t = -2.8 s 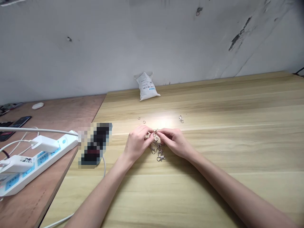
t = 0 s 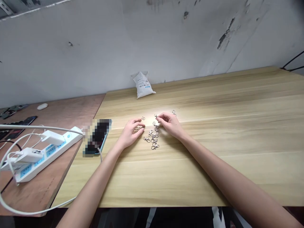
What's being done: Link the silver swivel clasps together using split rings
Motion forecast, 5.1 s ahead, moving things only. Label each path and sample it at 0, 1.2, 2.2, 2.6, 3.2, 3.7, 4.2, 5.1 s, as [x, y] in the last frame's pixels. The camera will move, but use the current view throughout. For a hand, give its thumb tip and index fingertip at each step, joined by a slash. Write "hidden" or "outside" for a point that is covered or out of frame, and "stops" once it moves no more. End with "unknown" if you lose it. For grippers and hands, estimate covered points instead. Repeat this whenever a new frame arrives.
silver swivel clasp: [157, 117] [156, 116] [155, 117] [155, 118] [155, 118] [154, 117] [155, 118] [152, 123]
small split ring: hidden hidden [129, 124] [139, 123] [139, 123] hidden hidden hidden
small split ring: hidden hidden [140, 118] [140, 118] [140, 118] [140, 118] [144, 120] [146, 118]
left hand: [143, 129]/[145, 127] [141, 116]/[145, 116] [128, 124]/[128, 126] [133, 123]/[135, 122] [138, 122]/[139, 125] [139, 121]/[142, 119] [144, 124]/[145, 126] [145, 124]/[147, 125]
right hand: [157, 118]/[157, 121] [156, 117]/[157, 122] [156, 118]/[156, 123] [156, 119]/[156, 123] [155, 119]/[155, 123] [155, 119]/[156, 123] [155, 118]/[156, 123] [154, 124]/[153, 126]

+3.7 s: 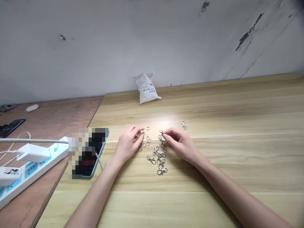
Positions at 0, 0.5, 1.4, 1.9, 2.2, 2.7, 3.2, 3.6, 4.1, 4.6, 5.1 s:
silver swivel clasp: [162, 133] [163, 133] [158, 139] [159, 141] [158, 140] [160, 140] [161, 139] [160, 139] [158, 140] [157, 141] [156, 142]
small split ring: [148, 138] [151, 139] [155, 140] [156, 140] [156, 140] [157, 141] [159, 140] [159, 140] [157, 139] [154, 141] [151, 143]
left hand: [143, 134]/[146, 131] [149, 139]/[150, 141] [151, 141]/[153, 142] [155, 143]/[158, 144] [154, 142]/[158, 142] [155, 142]/[158, 142] [157, 141]/[159, 142] [157, 142]/[159, 142] [154, 141]/[156, 141] [154, 147]/[158, 144] [148, 142]/[148, 143]
right hand: [163, 135]/[164, 140] [164, 135]/[164, 140] [161, 141]/[160, 142] [158, 142]/[157, 141] [158, 142]/[155, 138] [158, 140]/[161, 140] [160, 140]/[161, 141] [161, 139]/[160, 142] [158, 142]/[156, 144] [159, 146]/[156, 148] [159, 144]/[157, 147]

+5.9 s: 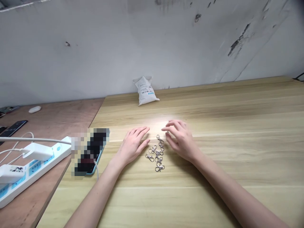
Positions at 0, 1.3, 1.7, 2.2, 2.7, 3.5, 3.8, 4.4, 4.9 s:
silver swivel clasp: [159, 139] hidden hidden [152, 148] [151, 148] [154, 140] [154, 141] stops
small split ring: hidden hidden [144, 135] [146, 136] [147, 138] [152, 138] [152, 141] [153, 142] hidden
left hand: [149, 140]/[151, 129] [145, 137]/[146, 134] [144, 137]/[144, 135] [146, 136]/[145, 137] [147, 137]/[145, 139] [150, 139]/[154, 139] [152, 140]/[156, 140] [152, 141]/[155, 143] [152, 142]/[156, 144]
right hand: [167, 133]/[162, 131] [156, 148]/[155, 151] [156, 149]/[154, 153] [155, 144]/[156, 148] [155, 144]/[155, 149] [156, 140]/[155, 142] [156, 141]/[155, 144] [157, 143]/[156, 146] [156, 145]/[157, 147]

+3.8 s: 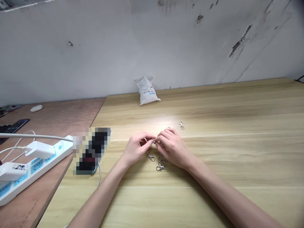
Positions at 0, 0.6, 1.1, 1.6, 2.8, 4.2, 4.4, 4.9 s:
left hand: [153, 140]/[157, 140] [153, 141]/[156, 143] [153, 142]/[157, 143] [153, 143]/[157, 144] [153, 142]/[155, 144] [151, 142]/[152, 144] [152, 143]/[153, 145] [153, 144]/[154, 145]

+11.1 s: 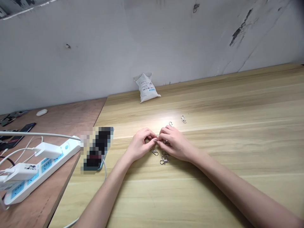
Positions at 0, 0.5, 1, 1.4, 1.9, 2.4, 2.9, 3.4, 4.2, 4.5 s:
silver swivel clasp: [157, 141] [157, 140] [159, 139] [159, 140] [159, 140] [160, 140] [161, 140] [163, 142] stops
left hand: [156, 139]/[157, 140] [156, 139]/[158, 140] [156, 139]/[158, 140] [157, 141]/[158, 143] [156, 142]/[157, 145] [157, 143]/[158, 146] [158, 144]/[160, 146] [162, 145]/[162, 148] stops

